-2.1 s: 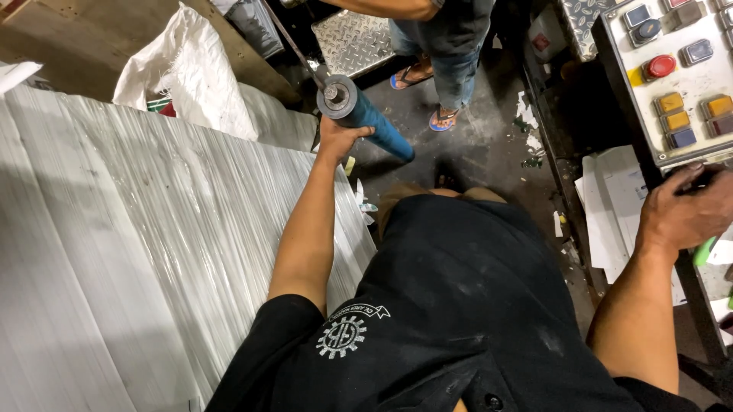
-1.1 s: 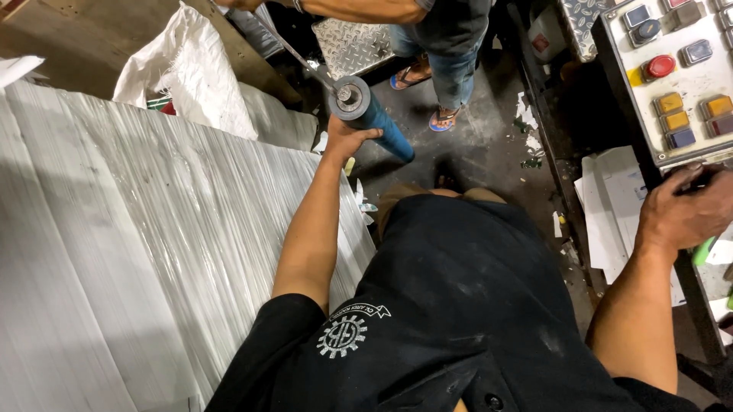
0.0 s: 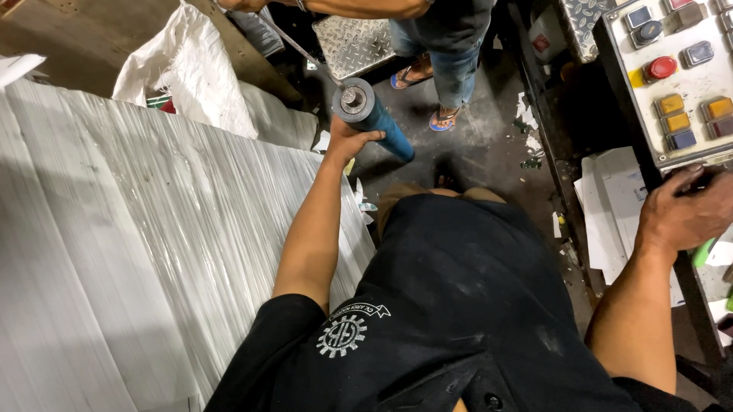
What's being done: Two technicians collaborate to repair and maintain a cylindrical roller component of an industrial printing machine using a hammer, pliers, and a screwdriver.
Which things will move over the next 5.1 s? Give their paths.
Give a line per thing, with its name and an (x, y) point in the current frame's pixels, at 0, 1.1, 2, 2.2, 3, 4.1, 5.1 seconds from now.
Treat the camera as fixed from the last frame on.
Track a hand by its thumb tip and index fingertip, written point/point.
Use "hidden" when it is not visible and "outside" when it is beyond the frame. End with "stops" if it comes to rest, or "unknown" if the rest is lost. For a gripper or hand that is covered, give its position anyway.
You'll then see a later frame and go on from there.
blue cylindrical roller: (374, 120) (367, 116) (368, 113) (366, 111) (362, 115) stops
left hand: (382, 136)/(369, 102) (377, 129)/(363, 100) (367, 116)/(361, 110) (357, 110)/(356, 100) (343, 109)/(347, 96) (346, 111)/(337, 92) (357, 113)/(347, 94)

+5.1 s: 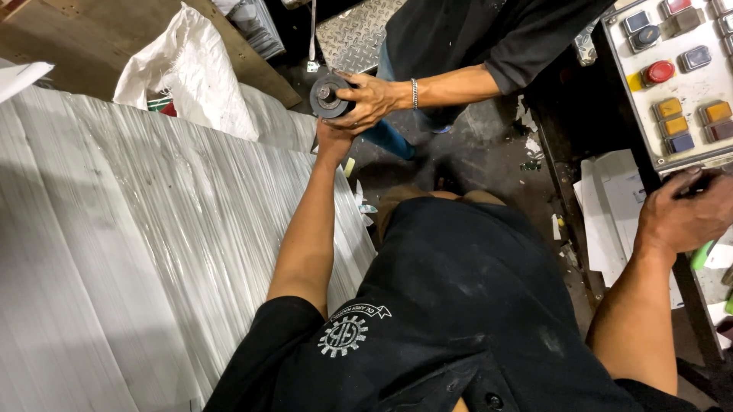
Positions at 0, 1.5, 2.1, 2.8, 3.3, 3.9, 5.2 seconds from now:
left hand: (358, 116)/(348, 96) (369, 123)/(364, 107) (352, 114)/(353, 102) (371, 119)/(360, 99) (376, 117)/(370, 98) (355, 107)/(354, 91) (372, 114)/(357, 91)

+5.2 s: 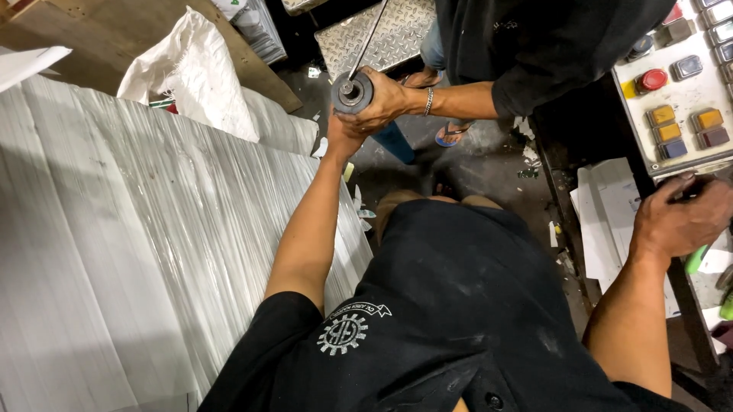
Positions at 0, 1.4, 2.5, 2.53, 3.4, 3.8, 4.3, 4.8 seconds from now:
left hand: (373, 118)/(359, 95) (374, 126)/(364, 102) (377, 131)/(371, 108) (377, 132)/(370, 108) (374, 124)/(367, 101) (372, 124)/(364, 102) (379, 129)/(367, 104) (369, 115)/(371, 99)

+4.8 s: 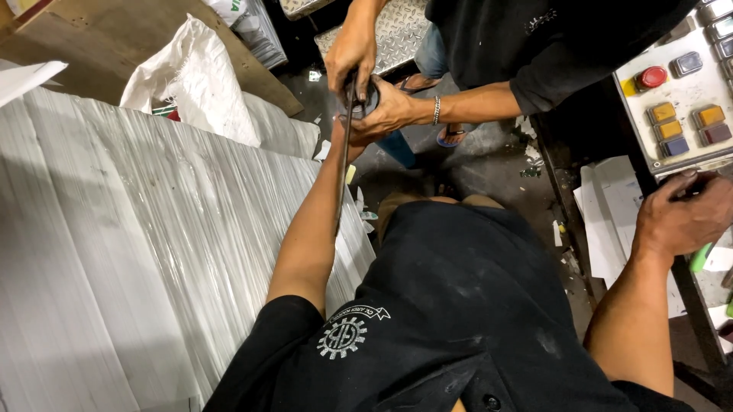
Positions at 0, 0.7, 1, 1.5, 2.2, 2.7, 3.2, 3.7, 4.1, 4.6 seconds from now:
blue cylindrical roller: (377, 122) (375, 122) (374, 122) (373, 122) (371, 118) (371, 126) (368, 126) (375, 126) (388, 124) (406, 125)
left hand: (367, 118)/(369, 101) (355, 111)/(369, 99) (345, 108)/(366, 102) (367, 124)/(371, 110) (363, 110)/(373, 99) (345, 112)/(357, 103) (355, 110)/(356, 97) (361, 111)/(370, 95) (400, 136)/(382, 100) (420, 144)/(399, 107)
right hand: (685, 194)/(686, 195) (687, 192)/(692, 191) (689, 192)/(691, 193) (690, 192)/(694, 193) (553, 129)/(671, 120) (665, 151)/outside (712, 190)/outside (713, 188)/outside (709, 186)/outside (711, 180)/outside

